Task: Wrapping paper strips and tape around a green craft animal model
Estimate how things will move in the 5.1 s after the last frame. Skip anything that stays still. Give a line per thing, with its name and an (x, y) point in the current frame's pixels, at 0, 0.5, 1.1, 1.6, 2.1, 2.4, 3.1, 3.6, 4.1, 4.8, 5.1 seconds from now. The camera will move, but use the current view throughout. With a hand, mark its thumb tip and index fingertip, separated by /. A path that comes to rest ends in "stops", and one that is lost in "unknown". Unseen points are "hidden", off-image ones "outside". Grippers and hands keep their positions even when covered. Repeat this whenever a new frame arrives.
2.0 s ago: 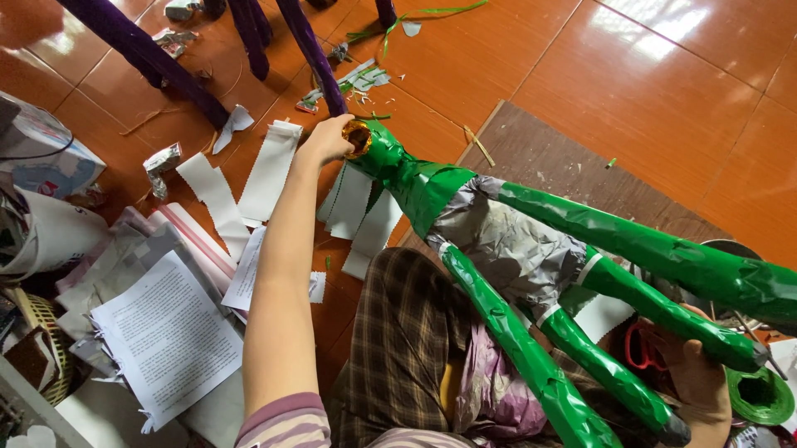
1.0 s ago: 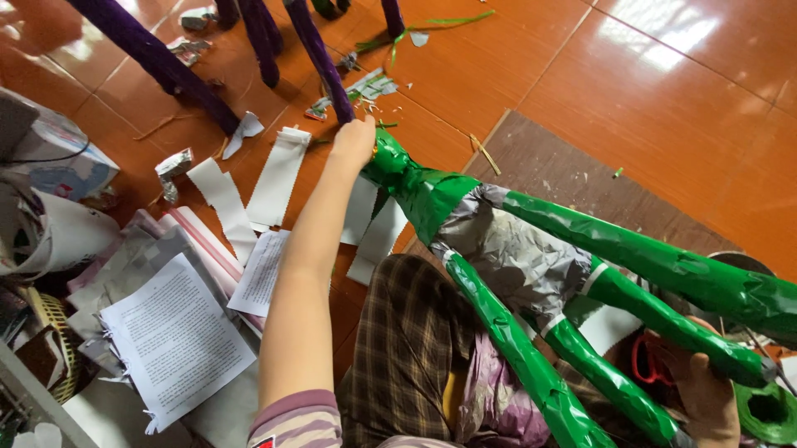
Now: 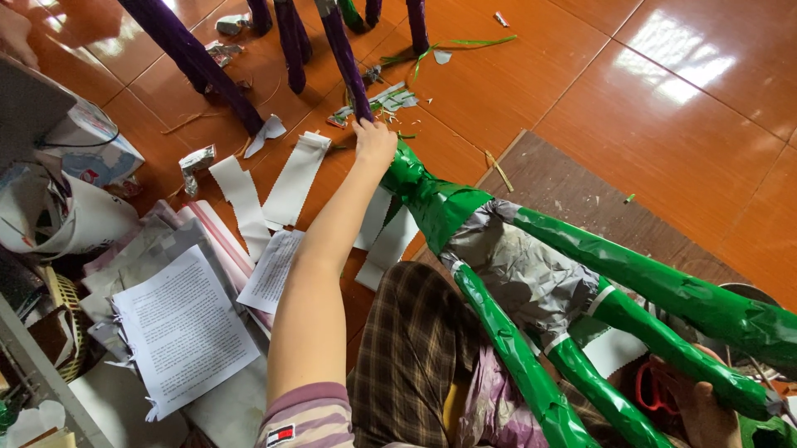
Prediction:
left hand: (386, 145)/(381, 135) (371, 144)/(381, 121) (372, 157)/(370, 131) (368, 159)/(365, 137) (380, 139)/(386, 136) (383, 139)/(381, 144) (398, 173)/(412, 151) (395, 160)/(420, 142) (377, 143)/(382, 127) (379, 138)/(383, 137) (382, 139)/(386, 135)
right hand: (703, 386)/(688, 345) (696, 379)/(689, 343) (700, 386)/(692, 344) (701, 387)/(690, 345) (702, 388)/(692, 348) (705, 390)/(692, 346) (703, 387)/(687, 348) (699, 388)/(685, 346) (705, 388)/(689, 347) (683, 376)/(677, 345) (691, 368)/(684, 340)

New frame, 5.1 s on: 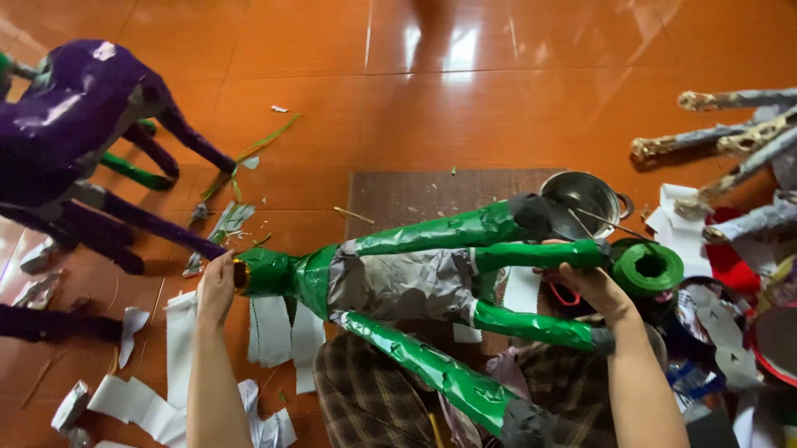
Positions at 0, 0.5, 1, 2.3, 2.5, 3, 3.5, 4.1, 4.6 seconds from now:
green paper animal model: (398, 281) (397, 282) (387, 266) (385, 267) (388, 247) (399, 151) stops
left hand: (231, 260)/(234, 253) (229, 258)/(221, 248) (352, 345)/(342, 299) (348, 321)/(337, 287) (338, 296)/(331, 260) (362, 291)/(353, 277) (355, 280)/(355, 272) (353, 278)/(356, 272) (356, 276)/(361, 267)
right hand: (568, 259)/(553, 241) (555, 264)/(547, 246) (539, 256)/(525, 237) (544, 262)/(533, 223) (547, 255)/(535, 226) (482, 192)/(456, 165) outside (535, 273)/(539, 247) (527, 285)/(525, 268)

